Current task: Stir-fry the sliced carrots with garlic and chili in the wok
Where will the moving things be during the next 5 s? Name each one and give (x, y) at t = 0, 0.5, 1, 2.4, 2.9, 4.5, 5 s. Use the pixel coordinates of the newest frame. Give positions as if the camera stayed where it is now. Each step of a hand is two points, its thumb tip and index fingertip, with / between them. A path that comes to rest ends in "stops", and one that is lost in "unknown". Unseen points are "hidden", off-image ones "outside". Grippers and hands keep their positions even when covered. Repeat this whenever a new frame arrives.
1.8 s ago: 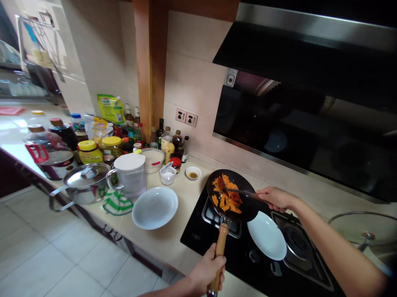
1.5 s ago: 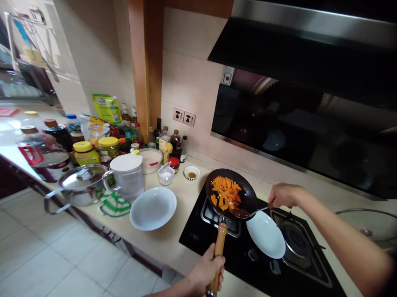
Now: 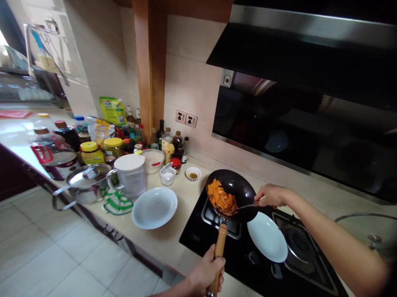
metal spatula with wooden handle: (244, 207) (237, 208) (246, 213) (244, 222) (237, 222) stops
left hand: (227, 256)/(222, 253) (225, 258)/(222, 254) (227, 255)/(220, 255) (225, 256)/(219, 254) (224, 259)/(218, 256) (210, 248)/(212, 254) (185, 248)/(187, 255)
right hand: (262, 204)/(258, 207) (253, 209)/(255, 214) (259, 230)/(258, 241) (258, 248)/(258, 242) (251, 237)/(250, 235) (264, 252)/(264, 258) unknown

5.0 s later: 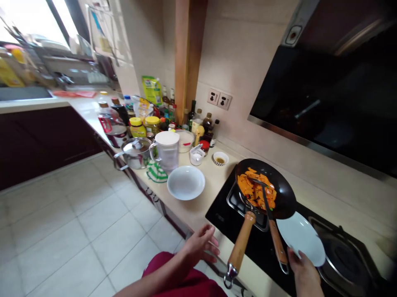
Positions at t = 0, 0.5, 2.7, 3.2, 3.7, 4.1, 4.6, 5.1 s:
left hand: (215, 224)/(214, 230) (200, 225)/(200, 229) unknown

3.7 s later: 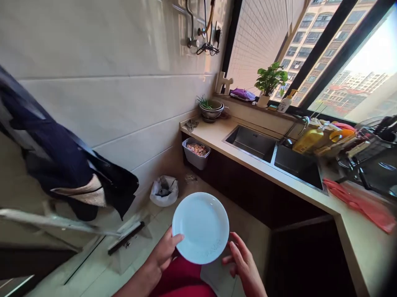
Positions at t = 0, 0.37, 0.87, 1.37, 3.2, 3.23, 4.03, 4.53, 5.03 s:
pale blue plate: hidden (254, 181) (299, 167) (293, 157) (291, 156) (290, 156) (298, 161) (291, 156) (293, 151)
right hand: (231, 240)/(230, 233) (270, 188)/(262, 191) (310, 172)/(308, 176) (302, 161)/(301, 164) (301, 158)/(296, 163) (301, 158)/(296, 163) (307, 162)/(304, 167) (318, 160)/(313, 167) (311, 160)/(306, 166)

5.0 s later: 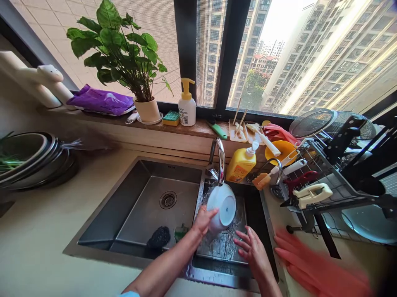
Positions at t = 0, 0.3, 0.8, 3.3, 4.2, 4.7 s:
pale blue plate: (221, 208) (234, 220) (223, 216) (245, 208) (291, 284) hidden
left hand: (220, 210)/(220, 209) (235, 246)/(241, 242) (235, 236)/(239, 211) (221, 214)/(221, 216) unknown
right hand: (249, 228)/(246, 225) (245, 222)/(242, 220) (238, 218)/(233, 214) (263, 232)/(256, 209) outside/(320, 287) unknown

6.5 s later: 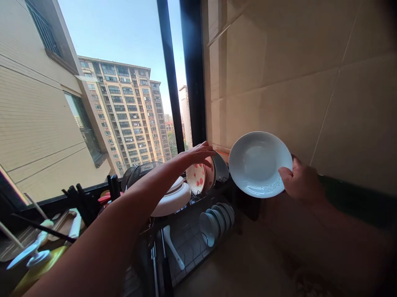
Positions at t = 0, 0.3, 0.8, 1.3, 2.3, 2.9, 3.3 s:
pale blue plate: hidden (241, 152) (224, 154) (214, 154) (212, 161) (213, 159) (217, 161)

